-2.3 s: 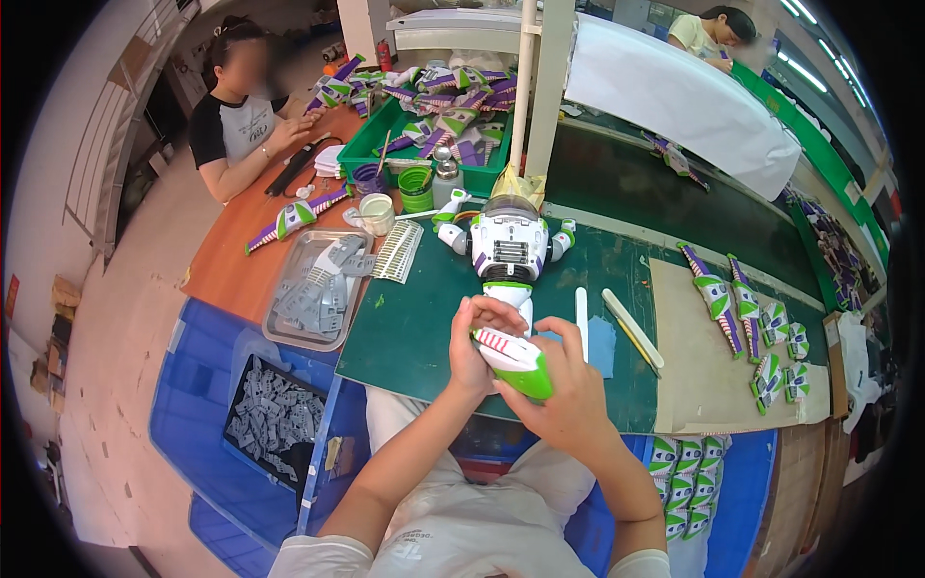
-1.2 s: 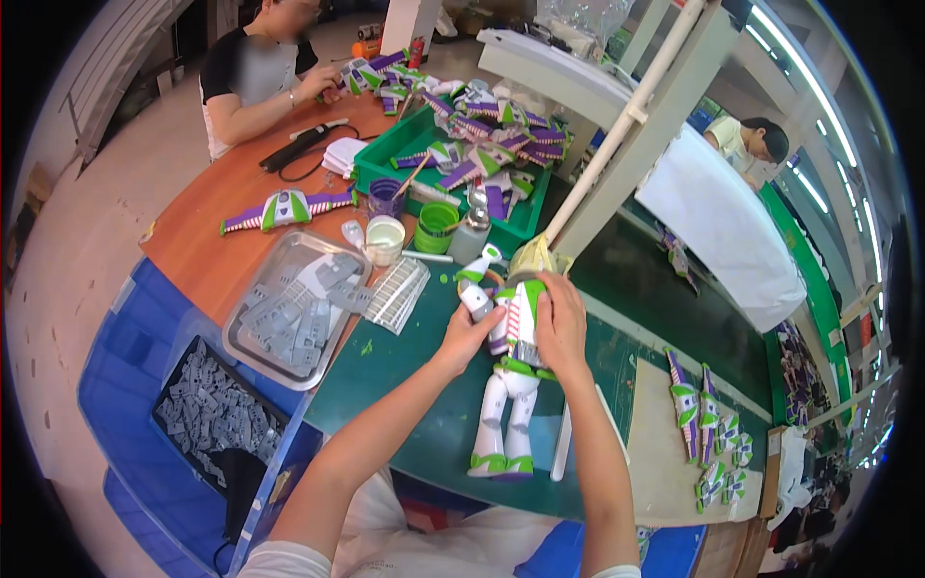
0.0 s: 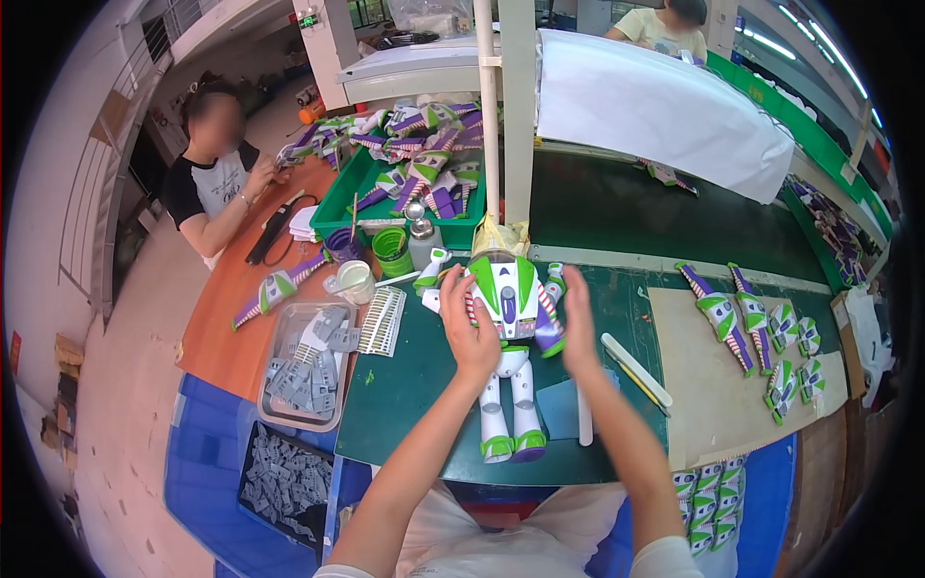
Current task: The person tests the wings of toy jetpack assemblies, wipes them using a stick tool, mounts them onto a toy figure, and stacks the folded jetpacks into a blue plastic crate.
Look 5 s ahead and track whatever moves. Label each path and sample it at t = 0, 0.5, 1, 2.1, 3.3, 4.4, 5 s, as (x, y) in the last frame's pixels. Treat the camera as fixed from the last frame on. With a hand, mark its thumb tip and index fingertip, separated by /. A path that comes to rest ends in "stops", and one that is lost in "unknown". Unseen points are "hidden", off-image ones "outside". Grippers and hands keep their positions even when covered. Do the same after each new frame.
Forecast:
white and green toy jetpack with purple wings: (506, 296) (506, 327) (539, 389) outside hidden hidden hidden
white and green toy jetpack with purple wings: (720, 315) (720, 315) (720, 315) (720, 315) (727, 335) (567, 411) (537, 419)
left hand: (480, 300)/(476, 277) (490, 378)/(462, 329) (531, 444)/(488, 368) (540, 521)/(548, 508) (480, 548)/(482, 546) (436, 388)/(439, 422) (429, 383)/(497, 369)
right hand: (568, 282)/(568, 264) (574, 333)/(558, 308) (606, 431)/(627, 370) outside (711, 363)/(743, 343) (678, 363)/(664, 373) (549, 412)/(547, 380)

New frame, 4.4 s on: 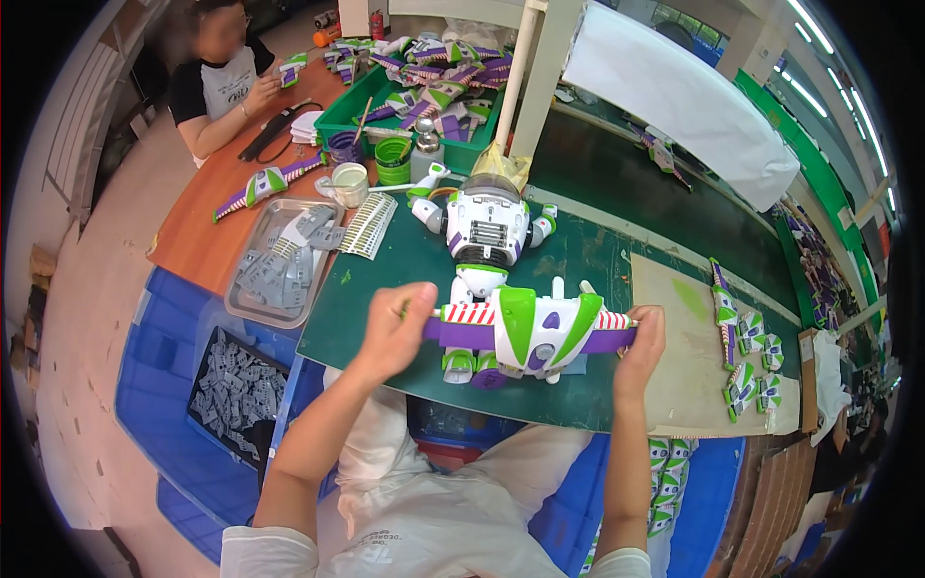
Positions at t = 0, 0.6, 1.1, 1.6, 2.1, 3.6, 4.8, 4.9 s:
white and green toy jetpack with purple wings: (545, 332) (516, 332) (505, 322) (481, 301) (449, 286) (485, 217) (500, 242) (510, 271)
left hand: (420, 284)/(415, 324) (418, 270)/(485, 273) (445, 272)/(476, 267) (420, 263)/(445, 257) (392, 276)/(410, 269) (364, 198)/(375, 189) (476, 286)/(449, 241) (478, 315)/(457, 258)
right hand: (654, 312)/(638, 321) (530, 326)/(530, 297) (533, 318)/(576, 261) (516, 389)/(527, 385) (456, 320)/(459, 273) (493, 191)/(496, 181) (538, 278)/(559, 251) (538, 344)/(576, 287)

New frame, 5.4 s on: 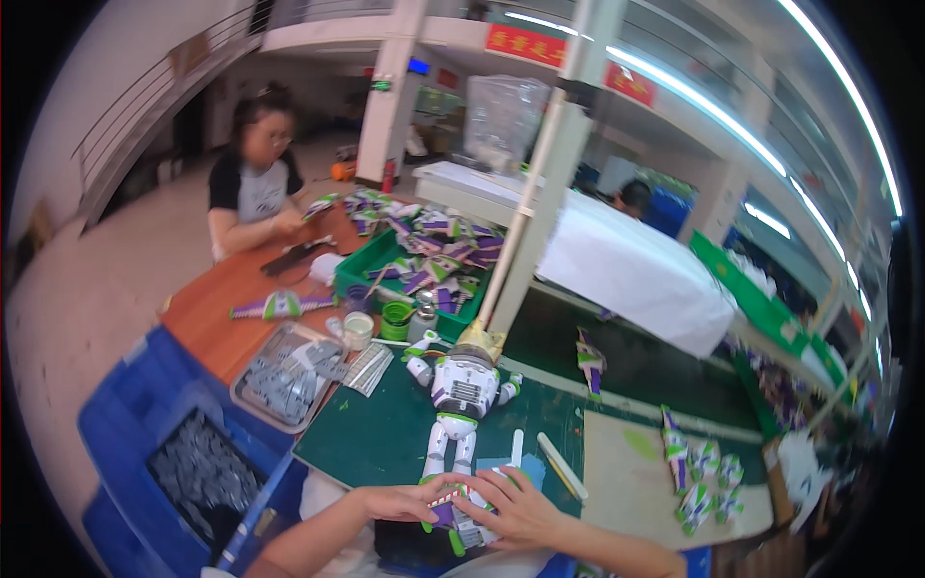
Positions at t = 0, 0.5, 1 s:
white and green toy jetpack with purple wings: (474, 513) (466, 520) (460, 531)
left hand: (440, 521)/(470, 481) (451, 516)/(484, 467) (446, 516)/(480, 492)
right hand: (491, 539)/(457, 500) (471, 548)/(458, 500) (467, 563)/(453, 506)

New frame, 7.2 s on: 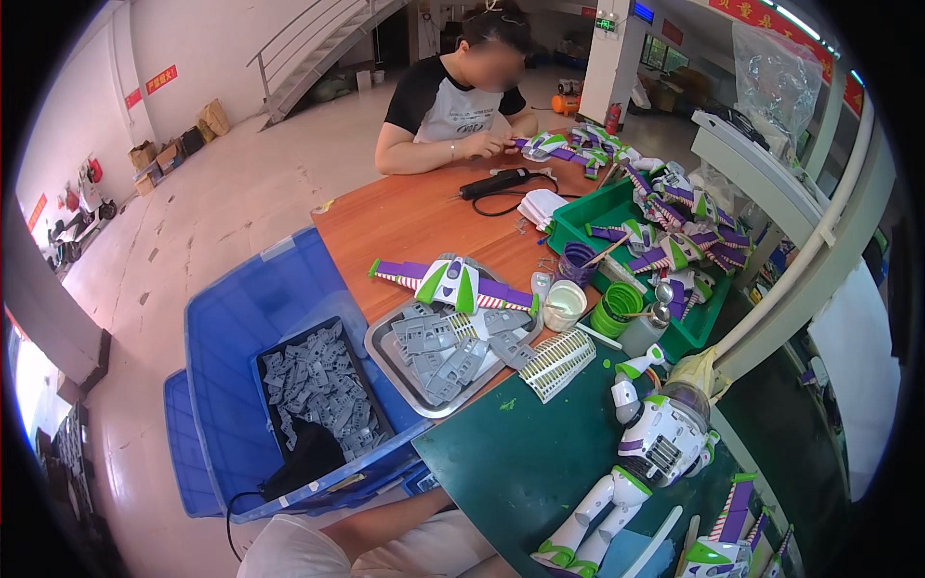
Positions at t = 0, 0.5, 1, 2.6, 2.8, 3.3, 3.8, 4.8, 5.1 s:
white and green toy jetpack with purple wings: (718, 555) (712, 558) (716, 577) (607, 571) outside (631, 554) (520, 561) (665, 432) (670, 434)
right hand: outside/(725, 576) outside outside (716, 567)/(706, 557) outside/(656, 549) (671, 564)/(668, 531) (501, 575)/(550, 555) (687, 409)/(701, 388) (695, 410)/(702, 390)

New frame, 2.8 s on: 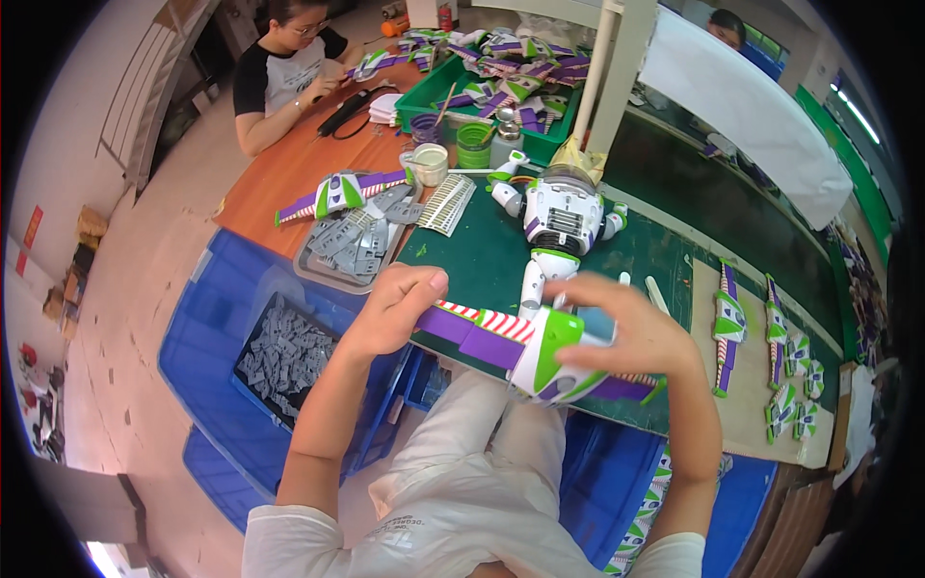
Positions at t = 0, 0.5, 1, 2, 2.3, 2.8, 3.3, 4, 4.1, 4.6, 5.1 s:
white and green toy jetpack with purple wings: (564, 358) (562, 285) (466, 323) (558, 210) (566, 212) (571, 207) (574, 209) (573, 225) (573, 229) (557, 236) (498, 222)
left hand: (438, 272)/(423, 308) (421, 274)/(495, 254) (388, 242)/(444, 233) (534, 226)/(527, 223) (548, 205)/(541, 199) (499, 198)/(518, 193) (556, 207)/(563, 188) (549, 223)/(534, 195) (539, 226)/(534, 199) (538, 252)/(541, 227) (471, 210)/(506, 217)
right hand: (572, 325)/(577, 267) (602, 275)/(584, 256) (466, 353)/(480, 298) (565, 184)/(569, 164) (574, 183)/(574, 168) (572, 182)/(575, 173) (577, 178)/(576, 168) (628, 244)/(616, 224) (634, 255)/(624, 229) (588, 270)/(615, 233) (503, 148)/(515, 133)

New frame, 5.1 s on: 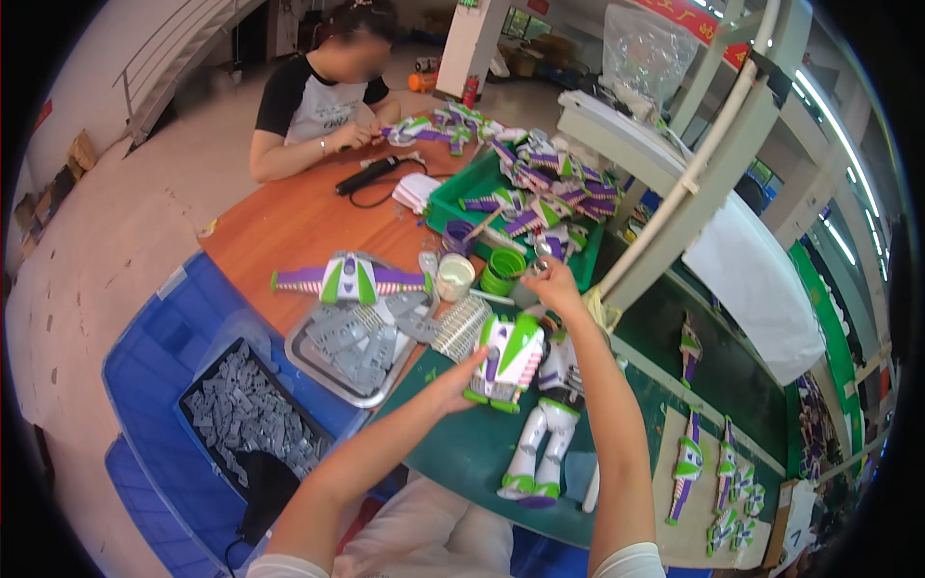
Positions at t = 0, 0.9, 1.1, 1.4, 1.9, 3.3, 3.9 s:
white and green toy jetpack with purple wings: (507, 358) (502, 360) (500, 359) (501, 359) (503, 358) (524, 422) hidden
wooden paint stick with green tip: (523, 270) (531, 265) (529, 270) (528, 263) (524, 268) (602, 528) (599, 535)
left hand: (485, 344)/(513, 352) (482, 345)/(505, 354) (482, 346)/(501, 352) (483, 346)/(502, 350) (486, 347)/(505, 351) (517, 444)/(513, 406) unknown
right hand: (524, 279)/(536, 263) (523, 264)/(521, 265) (524, 264)/(524, 266) (528, 262)/(528, 264) (524, 264)/(524, 266) (617, 564)/(616, 549) (615, 569)/(613, 556)

